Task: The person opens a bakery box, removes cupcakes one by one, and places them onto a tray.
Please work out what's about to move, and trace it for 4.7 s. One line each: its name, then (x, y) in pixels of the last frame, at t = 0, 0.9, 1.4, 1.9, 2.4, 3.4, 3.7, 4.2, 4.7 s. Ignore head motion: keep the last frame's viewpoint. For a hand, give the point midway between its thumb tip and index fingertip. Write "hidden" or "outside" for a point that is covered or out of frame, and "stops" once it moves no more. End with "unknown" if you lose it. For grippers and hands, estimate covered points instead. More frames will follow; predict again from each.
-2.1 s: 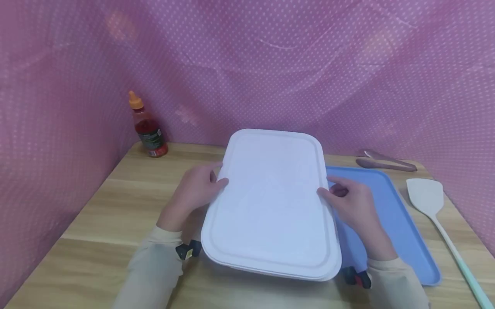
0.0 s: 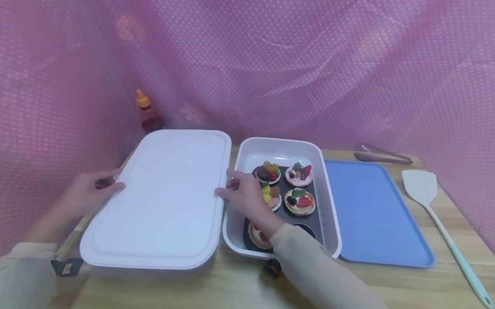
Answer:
white plastic box lid: (169, 196) (154, 200) (153, 201) (150, 205) (155, 207) (157, 211) (158, 210) (160, 211) (162, 210)
left hand: (121, 178) (110, 188) (108, 192) (107, 194) (113, 197) (113, 202) (114, 202) (115, 202) (131, 183)
right hand: (218, 179) (201, 185) (197, 185) (195, 189) (203, 192) (201, 202) (200, 203) (196, 200) (196, 181)

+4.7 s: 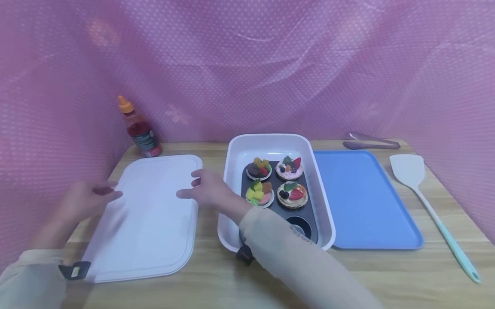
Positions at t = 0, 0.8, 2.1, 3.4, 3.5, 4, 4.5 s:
left hand: (117, 190) (217, 177) (232, 172) (225, 171) stops
right hand: (183, 183) (270, 162) (280, 164) (252, 157) (251, 158) unknown

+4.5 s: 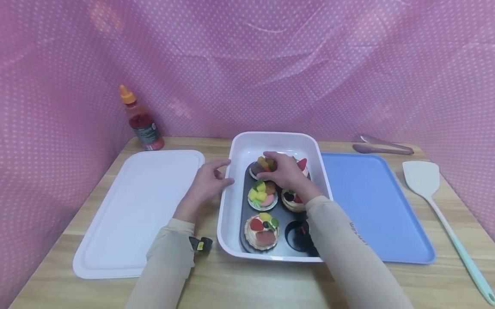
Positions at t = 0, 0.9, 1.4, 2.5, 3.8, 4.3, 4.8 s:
chocolate cupcake with fruit: (262, 168) (262, 168) (262, 168) (262, 169) (271, 156) (296, 150) (325, 143)
right hand: (257, 165) (256, 167) (255, 167) (255, 167) (264, 152) (290, 144) (320, 137)

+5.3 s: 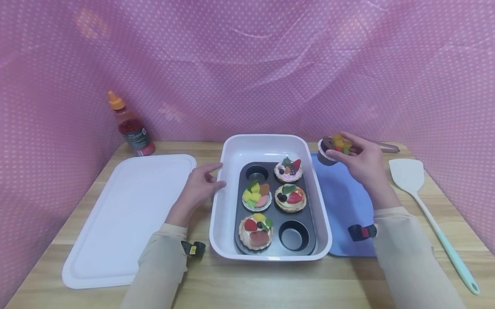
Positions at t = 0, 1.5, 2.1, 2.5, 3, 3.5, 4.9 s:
chocolate cupcake with fruit: (334, 149) (328, 159) stops
right hand: (331, 141) (325, 153) (325, 152) (330, 142) (322, 132) (308, 126) (283, 152)

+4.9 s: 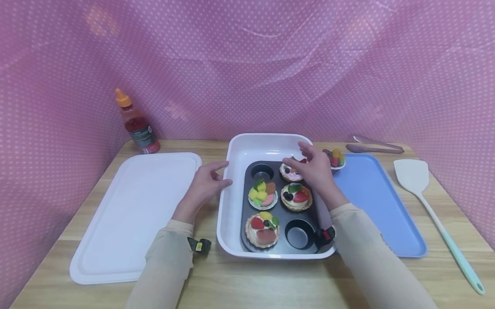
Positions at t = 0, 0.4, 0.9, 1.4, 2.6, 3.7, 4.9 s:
pink frosted cupcake with berries: (293, 170) (293, 170) (294, 169) (293, 169) (292, 168) (291, 168) (318, 144)
right hand: (289, 151) (289, 155) (288, 158) (288, 162) (286, 164) (287, 162) (316, 137)

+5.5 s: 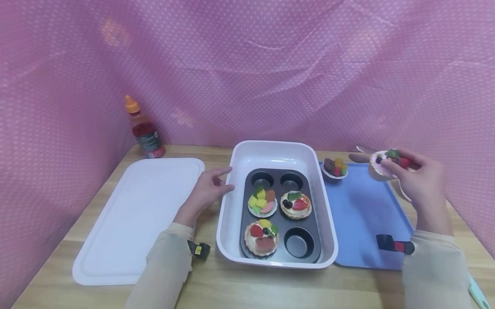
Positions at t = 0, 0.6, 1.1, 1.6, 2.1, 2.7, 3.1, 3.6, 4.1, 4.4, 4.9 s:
pink frosted cupcake with berries: (387, 164) (382, 168) (373, 169) (368, 172) stops
right hand: (385, 156) (382, 161) (373, 163) (368, 167) (368, 165) (380, 152) (347, 144) (302, 164) (292, 163) (267, 170) (252, 187)

